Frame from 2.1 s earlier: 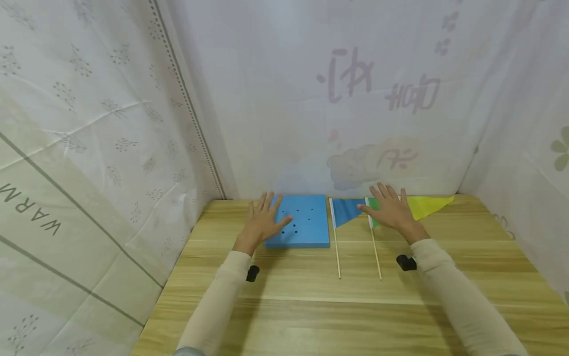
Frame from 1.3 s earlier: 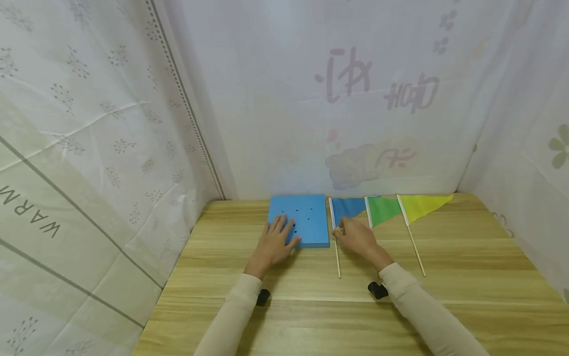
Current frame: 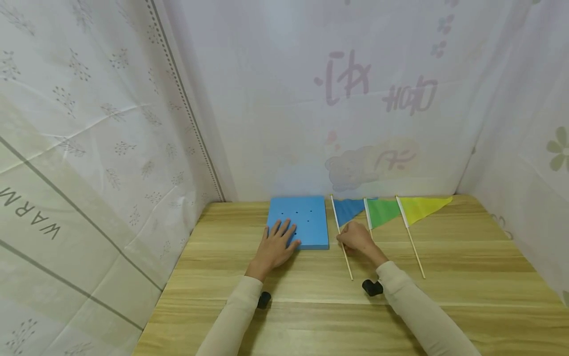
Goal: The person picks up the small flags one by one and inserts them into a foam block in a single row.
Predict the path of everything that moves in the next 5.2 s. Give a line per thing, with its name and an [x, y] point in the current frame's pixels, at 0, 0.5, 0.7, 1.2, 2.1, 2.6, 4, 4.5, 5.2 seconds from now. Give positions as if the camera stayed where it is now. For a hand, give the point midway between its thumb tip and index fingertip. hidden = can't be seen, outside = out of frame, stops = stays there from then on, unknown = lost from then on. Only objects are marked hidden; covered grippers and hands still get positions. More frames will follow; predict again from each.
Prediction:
blue pennant flag: [343, 211] [345, 200] [346, 194] [339, 172] [310, 151] [294, 146] [285, 153] [282, 158] [291, 157]
right hand: [336, 243] [335, 233] [334, 228] [324, 212] [295, 190] [281, 185] [271, 188] [270, 192] [275, 190]

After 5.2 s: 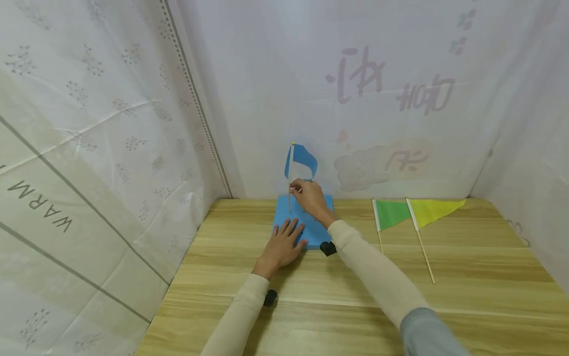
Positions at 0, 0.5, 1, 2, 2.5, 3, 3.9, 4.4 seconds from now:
green pennant flag: [387, 214] [387, 214] [387, 214] [389, 215] [388, 214] [387, 203] [375, 163] [357, 149]
right hand: [283, 189] [313, 194] [355, 207] [376, 246] [377, 247] [373, 236] [354, 208] [335, 195]

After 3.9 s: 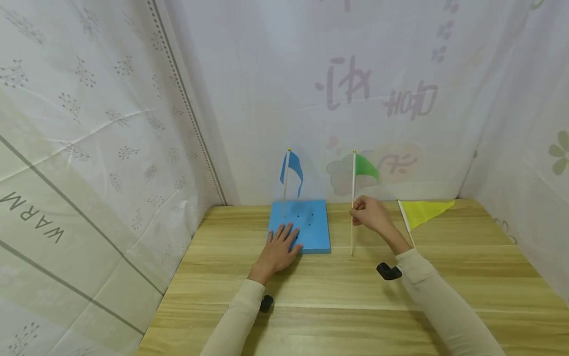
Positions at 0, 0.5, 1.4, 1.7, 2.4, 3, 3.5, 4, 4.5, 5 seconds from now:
green pennant flag: [363, 166] [345, 153] [319, 150] [313, 153] [305, 165] [304, 163] [304, 172] stops
right hand: [346, 211] [327, 198] [300, 185] [296, 186] [290, 195] [292, 195] [308, 197] [335, 202] [374, 211] [403, 227]

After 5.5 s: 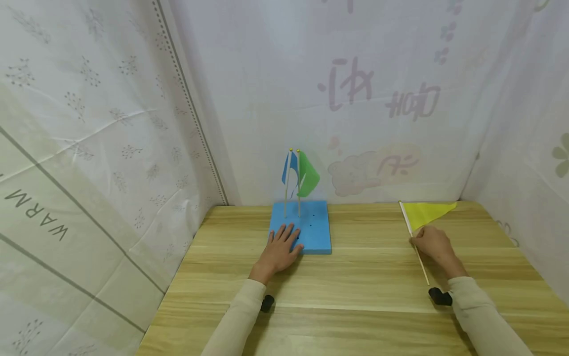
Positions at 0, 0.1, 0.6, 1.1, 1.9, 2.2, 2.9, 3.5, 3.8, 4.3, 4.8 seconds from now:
yellow pennant flag: [419, 214] [419, 213] [421, 215] [420, 214] [405, 196] [400, 184] [387, 165] [374, 156] [364, 154] [350, 148] [333, 148]
right hand: [412, 245] [414, 246] [413, 246] [412, 247] [396, 232] [386, 222] [367, 208] [353, 199] [345, 195] [329, 186] [313, 184]

